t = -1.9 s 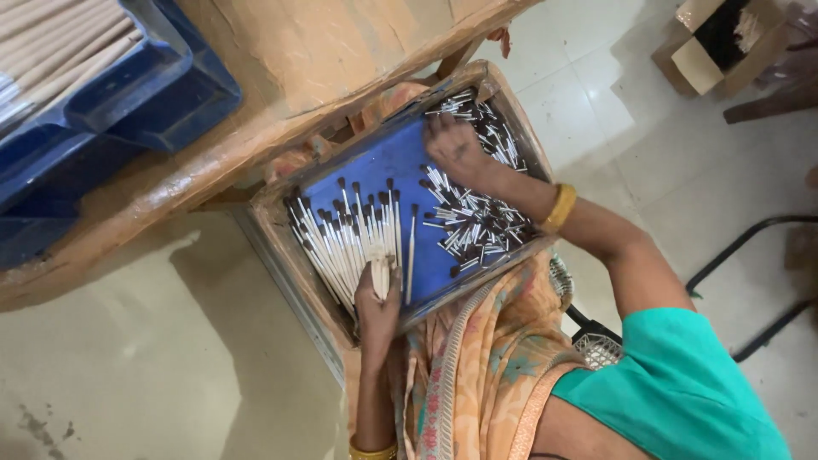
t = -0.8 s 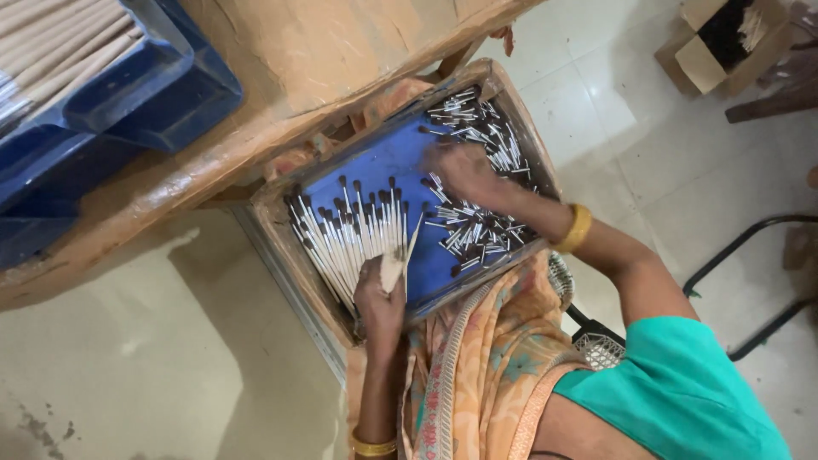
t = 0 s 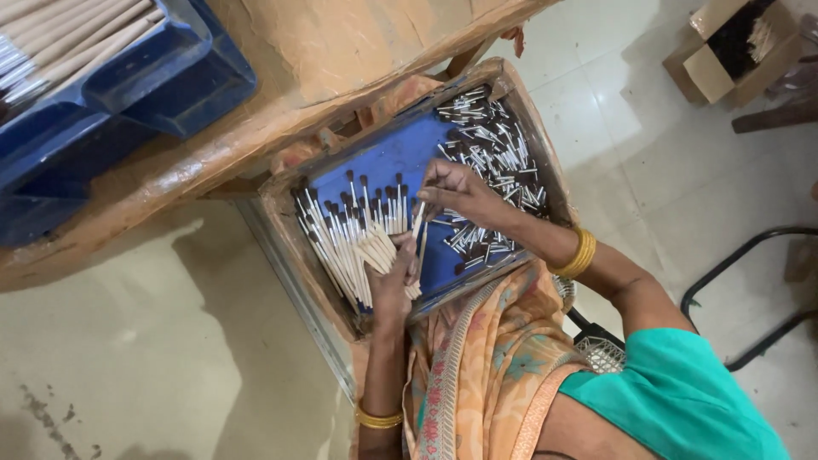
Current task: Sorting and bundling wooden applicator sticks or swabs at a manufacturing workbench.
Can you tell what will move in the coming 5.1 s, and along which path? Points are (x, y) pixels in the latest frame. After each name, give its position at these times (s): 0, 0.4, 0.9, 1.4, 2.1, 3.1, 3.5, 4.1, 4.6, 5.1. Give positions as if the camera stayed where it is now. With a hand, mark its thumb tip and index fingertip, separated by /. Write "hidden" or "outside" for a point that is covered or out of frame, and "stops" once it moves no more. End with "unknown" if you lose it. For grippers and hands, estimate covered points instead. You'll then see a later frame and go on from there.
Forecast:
bundle of wooden handles: (385, 258) (392, 268) (382, 259) (386, 256) (418, 264) (375, 251) (385, 250) (382, 268) (382, 257) (385, 260)
left hand: (411, 247)/(414, 236) (402, 270)/(397, 255) (401, 250)/(379, 247) (414, 245)/(417, 235) (414, 259)/(414, 247) (395, 244)/(388, 233) (403, 238)/(411, 225) (398, 264)/(392, 251) (401, 247)/(407, 245) (411, 251)/(407, 240)
right hand: (425, 189)/(427, 191) (444, 170)/(448, 156) (441, 160)/(439, 152) (429, 196)/(427, 197) (434, 214)/(432, 215) (444, 140)/(441, 129) (431, 183)/(425, 184) (424, 176)/(425, 173) (423, 168)/(420, 170) (424, 201)/(423, 208)

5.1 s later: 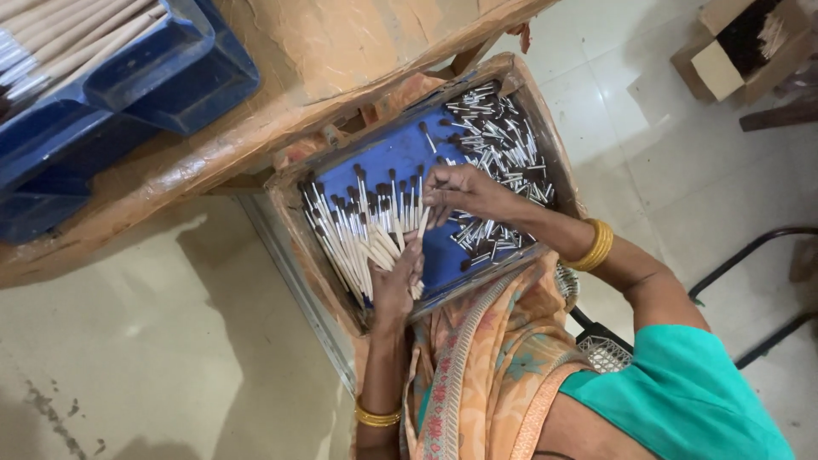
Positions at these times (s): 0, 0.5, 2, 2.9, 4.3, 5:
bundle of wooden handles: (389, 256) (385, 257) (384, 256) (415, 247) (392, 257) (379, 263)
black-tipped wooden brush: (423, 226) (422, 244) (422, 244) hidden hidden hidden
left hand: (415, 247)/(410, 236) (399, 256)/(395, 255) (399, 252)/(405, 253) (425, 249)/(429, 237) (422, 249)/(422, 240) (393, 262)/(396, 251)
right hand: (428, 197)/(428, 204) (450, 145)/(431, 123) (447, 139)/(431, 137) (464, 149)/(450, 142) (433, 204)/(434, 209) (412, 164)/(411, 155)

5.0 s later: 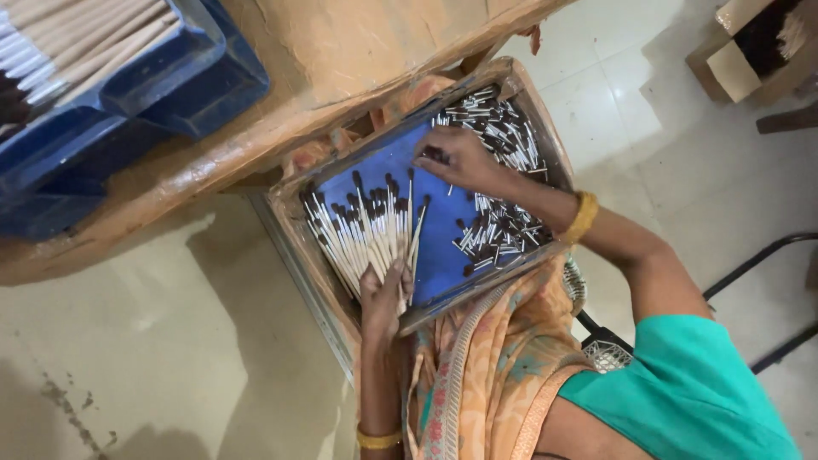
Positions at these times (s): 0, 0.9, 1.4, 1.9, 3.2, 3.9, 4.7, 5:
bundle of wooden handles: (385, 264) (389, 265) (398, 244) (407, 251) (414, 254) (385, 263) (383, 266) (390, 261)
left hand: (399, 263)/(402, 252) (401, 277)/(399, 257) (414, 244)/(421, 244) (415, 251)/(418, 246) (411, 255)/(412, 239) (403, 255)/(407, 236) (396, 262)/(389, 245) (406, 266)/(411, 259)
right hand: (420, 166)/(419, 156) (441, 136)/(427, 126) (439, 186)/(433, 188) (449, 184)/(437, 180) (438, 195)/(433, 194) (427, 192)/(421, 195) (452, 145)/(442, 131) (449, 139)/(438, 128)

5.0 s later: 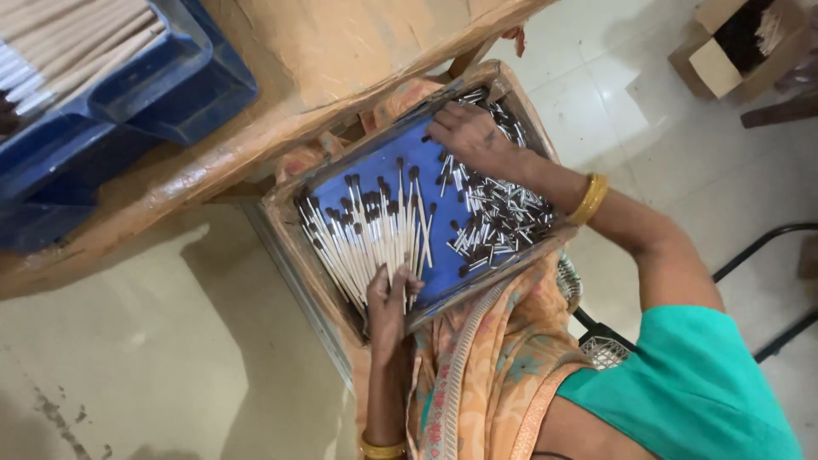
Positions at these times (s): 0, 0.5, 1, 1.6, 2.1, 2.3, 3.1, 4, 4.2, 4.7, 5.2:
bundle of wooden handles: (389, 264) (393, 261) (373, 269) (400, 268) (383, 260) (423, 249) (397, 276) (382, 269) (385, 275) hidden hidden
left hand: (405, 269)/(409, 262) (413, 258)/(416, 245) (384, 273)/(383, 261) (408, 259)/(416, 243) (386, 268)/(386, 244) (418, 254)/(418, 235) (407, 267)/(413, 253) (392, 277)/(397, 263) (389, 286)/(389, 271) (410, 258)/(419, 246) (410, 251)/(412, 242)
right hand: (443, 142)/(431, 133) (428, 206)/(428, 206) (457, 189)/(443, 178) (431, 202)/(424, 204) (445, 195)/(435, 182) (454, 190)/(430, 180) (425, 211)/(422, 210) (451, 180)/(441, 170) (460, 156)/(448, 148) (434, 205)/(429, 206) (428, 204)/(422, 201)

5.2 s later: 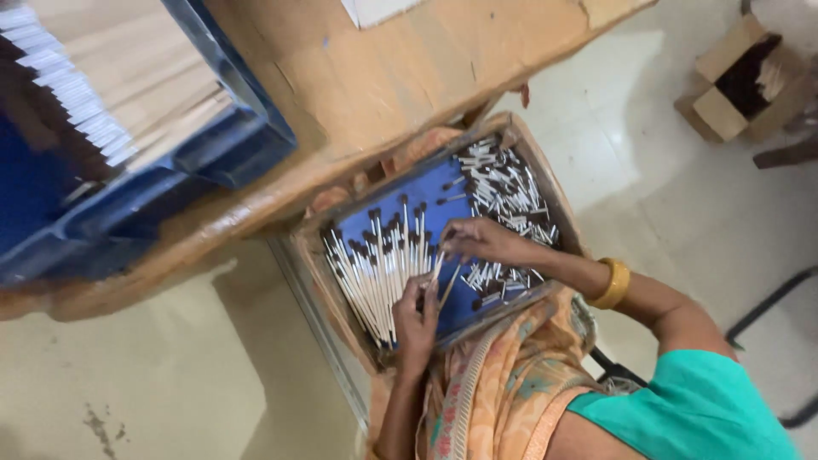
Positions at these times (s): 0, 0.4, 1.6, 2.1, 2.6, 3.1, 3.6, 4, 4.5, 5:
bundle of bare wooden sticks: hidden hidden hidden hidden (477, 113) (451, 290) (435, 303) (439, 293) (435, 295) (442, 299)
left hand: (431, 286)/(433, 278) (352, 301)/(324, 285) (341, 300)/(305, 291) (323, 311)/(285, 305) (419, 297)/(422, 281) (471, 298)/(462, 268) (447, 299)/(441, 281) (454, 292)/(440, 272) (456, 294)/(451, 277) (459, 303)/(449, 283)
right hand: (448, 242)/(443, 239) outside unknown

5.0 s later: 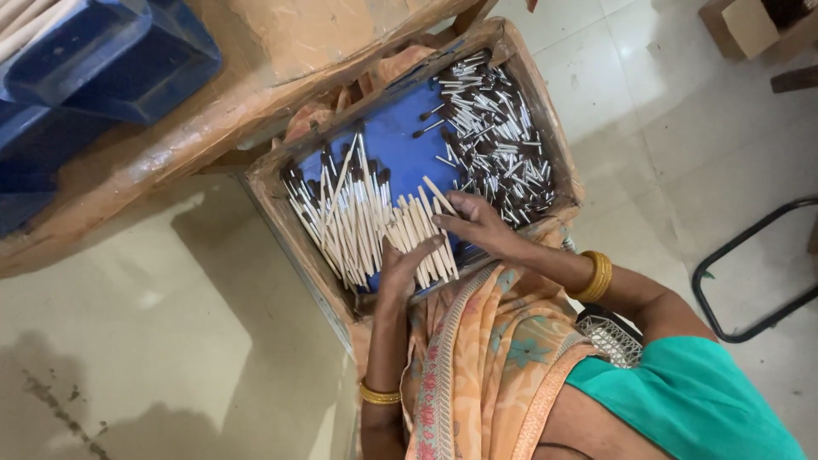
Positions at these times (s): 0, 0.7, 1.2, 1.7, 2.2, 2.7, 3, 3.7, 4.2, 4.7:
bundle of bare wooden sticks: (421, 236) (410, 236) (407, 238) stops
small bunch of wooden sticks: hidden (459, 265) (457, 266) (456, 251) (459, 224) (460, 199) (459, 259) (455, 259) (452, 255) (464, 216)
left hand: (439, 240)/(427, 219) (424, 230)/(415, 213) (424, 235)/(418, 218) (422, 234)/(414, 216) (424, 235)/(412, 216) (428, 238)/(405, 219) (426, 235)/(411, 221) (422, 235)/(415, 218) (419, 237)/(414, 220) (423, 232)/(381, 234)
right hand: (437, 221)/(428, 216) (459, 252)/(422, 242) (455, 246)/(426, 244) (454, 238)/(431, 242) (438, 227)/(431, 221) (444, 205)/(439, 200) (459, 246)/(426, 246) (451, 246)/(430, 248) (449, 241)/(434, 242) (438, 229)/(439, 208)

